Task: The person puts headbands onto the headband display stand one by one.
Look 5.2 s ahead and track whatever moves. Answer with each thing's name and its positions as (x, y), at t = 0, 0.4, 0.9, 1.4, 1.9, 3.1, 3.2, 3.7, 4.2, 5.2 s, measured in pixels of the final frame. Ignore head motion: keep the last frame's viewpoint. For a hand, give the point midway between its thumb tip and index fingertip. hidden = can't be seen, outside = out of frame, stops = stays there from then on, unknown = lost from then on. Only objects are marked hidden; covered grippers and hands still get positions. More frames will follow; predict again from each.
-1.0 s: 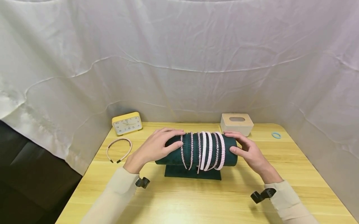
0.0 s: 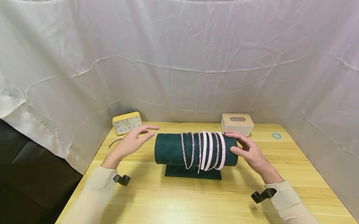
light pink headband with black teeth: (118, 147) (118, 147) (118, 147) (120, 149) (121, 149) (131, 163) stops
left hand: (158, 131) (132, 130) (115, 140) (112, 146) (112, 148) (122, 157) (122, 156) (127, 154) (126, 154) (121, 157)

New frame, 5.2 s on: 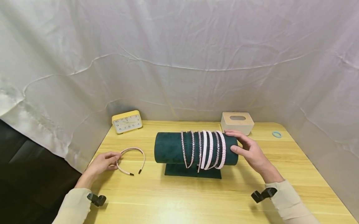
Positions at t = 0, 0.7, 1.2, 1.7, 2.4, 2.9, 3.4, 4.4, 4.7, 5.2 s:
light pink headband with black teeth: (131, 161) (131, 161) (132, 162) (132, 161) (132, 161) (130, 160) (128, 156) (144, 149) (148, 149) (151, 149)
left hand: (121, 156) (121, 156) (122, 154) (124, 154) (122, 152) (121, 151) (124, 146) (144, 141) (148, 141) (153, 139)

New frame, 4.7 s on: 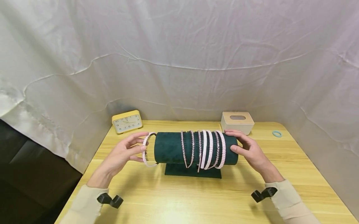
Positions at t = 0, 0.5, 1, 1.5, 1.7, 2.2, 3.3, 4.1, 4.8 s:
light pink headband with black teeth: (148, 149) (151, 149) (152, 147) (153, 146) (154, 146) (154, 147) (161, 149) (167, 149) (172, 150)
left hand: (148, 141) (153, 139) (154, 138) (155, 136) (157, 136) (157, 137) (164, 137) (170, 138) (175, 138)

